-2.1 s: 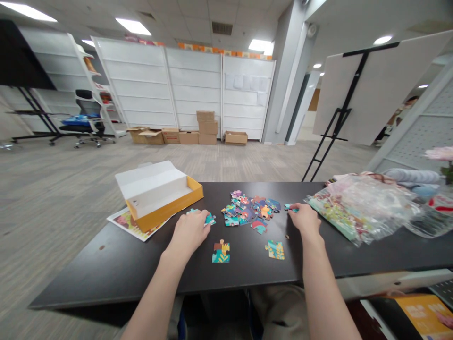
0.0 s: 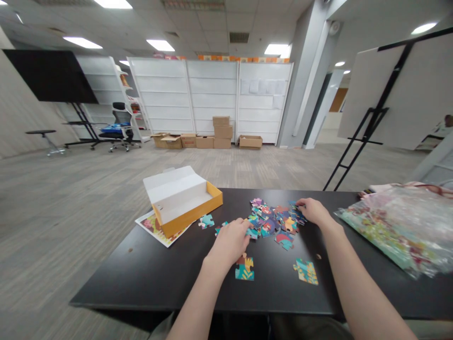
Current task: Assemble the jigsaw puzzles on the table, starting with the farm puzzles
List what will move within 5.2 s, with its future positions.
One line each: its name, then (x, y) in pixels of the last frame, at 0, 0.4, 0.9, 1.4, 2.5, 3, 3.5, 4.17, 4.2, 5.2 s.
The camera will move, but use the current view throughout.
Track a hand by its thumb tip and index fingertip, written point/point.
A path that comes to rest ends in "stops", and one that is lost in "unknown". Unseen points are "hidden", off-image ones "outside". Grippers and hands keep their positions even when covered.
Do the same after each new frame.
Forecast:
green and purple puzzle piece: hidden hidden hidden hidden (237, 237) (227, 248) hidden hidden hidden (220, 245)
purple puzzle piece with red patch: hidden hidden hidden hidden hidden (277, 226) (317, 246) (324, 255) stops
puzzle piece with orange star shape: (290, 224) (290, 224) (290, 224) (290, 224) (290, 224) (290, 224) (290, 224) (290, 224) (290, 224) (306, 233)
blue puzzle piece with orange and pink pattern: hidden hidden hidden hidden hidden hidden hidden (257, 221) (257, 221) (264, 252)
turquoise and white puzzle piece: (252, 232) (243, 231) (228, 225) (233, 219) stops
left hand: (247, 236)/(252, 229) (237, 232)/(245, 220) (227, 229)/(228, 219) (229, 220)/(228, 215) (243, 250)/(237, 221) (228, 263)/(227, 238) (257, 233)/(253, 222) (257, 228)/(256, 216) (258, 229)/(257, 216) (265, 262)/(265, 247)
right hand: (301, 208)/(296, 207) (301, 207)/(299, 203) (291, 229)/(291, 226) (288, 247)/(284, 236) (274, 231)/(274, 223) (273, 226)/(273, 223) (316, 236)/(311, 235) (293, 232)/(292, 221) (292, 232)/(291, 220) (311, 235)/(314, 237)

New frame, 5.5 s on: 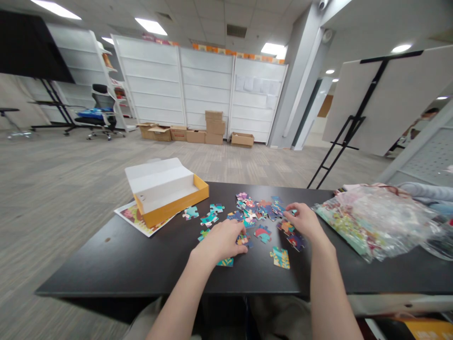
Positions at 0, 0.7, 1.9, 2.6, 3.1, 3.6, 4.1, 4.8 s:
dark blue puzzle piece with orange patch: hidden hidden hidden hidden hidden hidden (236, 216) (222, 210)
left hand: (246, 250)/(245, 237) (246, 247)/(245, 236) (244, 244)/(243, 235) (244, 242)/(243, 234) (244, 241)/(243, 234) (241, 243)/(244, 235) (235, 221)/(234, 214) (218, 215)/(219, 206)
right hand: (286, 213)/(287, 212) (287, 218)/(288, 215) (288, 215)/(286, 209) (265, 217)/(264, 206) (264, 220)/(262, 209) unknown

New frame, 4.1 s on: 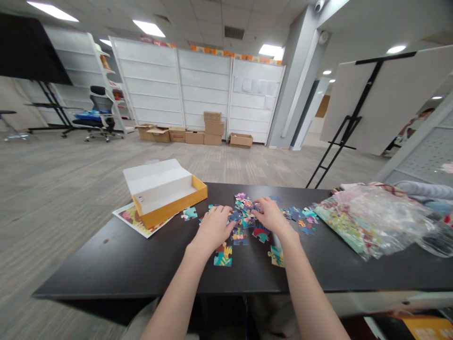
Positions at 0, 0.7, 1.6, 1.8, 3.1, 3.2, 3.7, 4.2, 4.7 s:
white and teal edge puzzle piece: hidden hidden hidden hidden hidden hidden hidden (217, 220) (248, 252)
dark blue puzzle piece with orange patch: (234, 216) (220, 211) (172, 242) stops
dark puzzle piece with red figure: hidden (252, 208) (221, 223) (218, 222) (194, 227) stops
left hand: (234, 221)/(232, 214) (217, 216)/(217, 206) (168, 251)/(173, 236) (168, 250)/(174, 235) (227, 224)/(231, 219) (231, 227)/(236, 220) (217, 227)/(220, 214) (220, 226)/(219, 217) (255, 266)/(253, 248)
right hand: (255, 210)/(254, 203) (250, 211)/(251, 206) (222, 229)/(222, 226) (218, 228)/(218, 225) (249, 220)/(246, 217) (248, 224)/(243, 221) (244, 226)/(240, 223) (250, 228)/(246, 224) (266, 230)/(268, 230)

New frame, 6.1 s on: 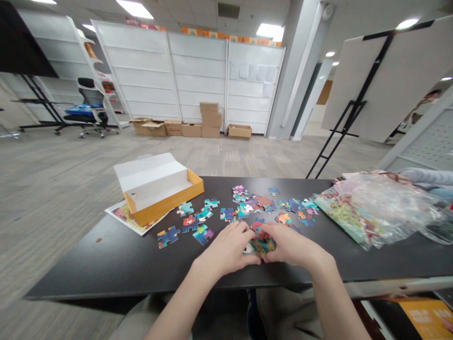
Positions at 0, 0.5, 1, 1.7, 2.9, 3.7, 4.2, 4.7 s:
teal corner puzzle piece with brown patch and yellow leaf: (221, 251) (221, 251) (221, 251) (221, 251) (218, 251) (218, 247) (218, 251) (212, 252)
green and yellow corner puzzle piece: (266, 247) (268, 249) (267, 254) (267, 254) (267, 254) (267, 254) (265, 256) (269, 256)
teal and pink edge puzzle piece: hidden hidden hidden (244, 212) (239, 215) (232, 247) (231, 251) (227, 253)
left hand: (261, 265)/(258, 242) (260, 261)/(260, 256) (259, 265)/(260, 260) (223, 218)/(228, 215) (220, 262)/(222, 244) (216, 255)/(221, 241) (228, 259)/(231, 248) (220, 260)/(225, 247)
right hand: (266, 258)/(261, 243) (267, 254)/(263, 240) (264, 235)/(262, 228) (245, 211)/(241, 211) (240, 213)/(242, 211) (232, 240)/(231, 238) (252, 248)/(248, 238) (259, 250)/(255, 238)

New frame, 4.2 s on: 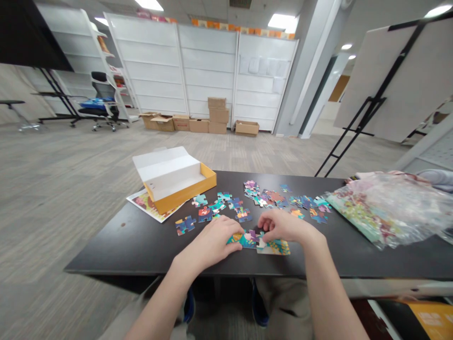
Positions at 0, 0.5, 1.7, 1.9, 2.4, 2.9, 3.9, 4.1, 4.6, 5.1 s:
green and yellow corner puzzle piece: (280, 247) (286, 247) (291, 246) (291, 246) (291, 246) (291, 246) (291, 246) (291, 246) (294, 248) (294, 247)
white and teal edge puzzle piece: (264, 245) (267, 244) (275, 242) stops
purple, teal and white edge puzzle piece: hidden hidden (260, 202) (259, 203) (262, 209) (263, 208) (256, 232) (258, 232) (257, 240) (257, 239)
left hand: (243, 249)/(245, 238) (235, 249)/(239, 237) (235, 244)/(239, 235) (234, 244)/(240, 236) (236, 239)/(242, 233) (243, 240)/(242, 230) (240, 240)/(239, 234) (238, 241)/(238, 235) (236, 243)/(238, 234) (235, 245)/(237, 234)
right hand: (264, 240)/(260, 231) (272, 242)/(267, 231) (258, 207)/(264, 210) (256, 205)/(263, 206) (263, 211)/(262, 206) (264, 213)/(261, 206) (257, 237)/(248, 229) (268, 234)/(260, 222) (276, 244)/(268, 233) (271, 246)/(265, 231)

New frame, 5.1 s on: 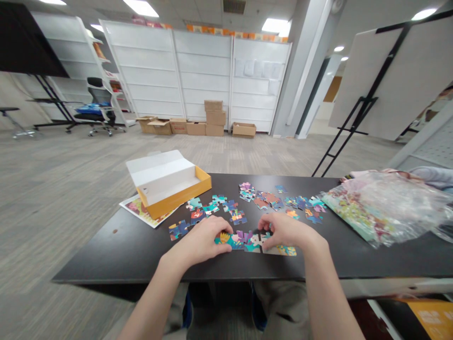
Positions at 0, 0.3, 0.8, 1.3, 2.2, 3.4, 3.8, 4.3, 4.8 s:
left hand: (230, 248)/(231, 237) (230, 249)/(232, 239) (231, 250)/(235, 237) (237, 251)/(241, 241) (261, 253)/(263, 245) (251, 253)/(252, 245) (253, 255)/(253, 246) stops
right hand: (266, 248)/(261, 233) (258, 255)/(254, 236) (261, 253)/(257, 236) (270, 236)/(263, 232) (271, 242)/(266, 237) (286, 216)/(286, 216) (269, 224)/(270, 219) (301, 211)/(302, 214) (318, 211)/(314, 210)

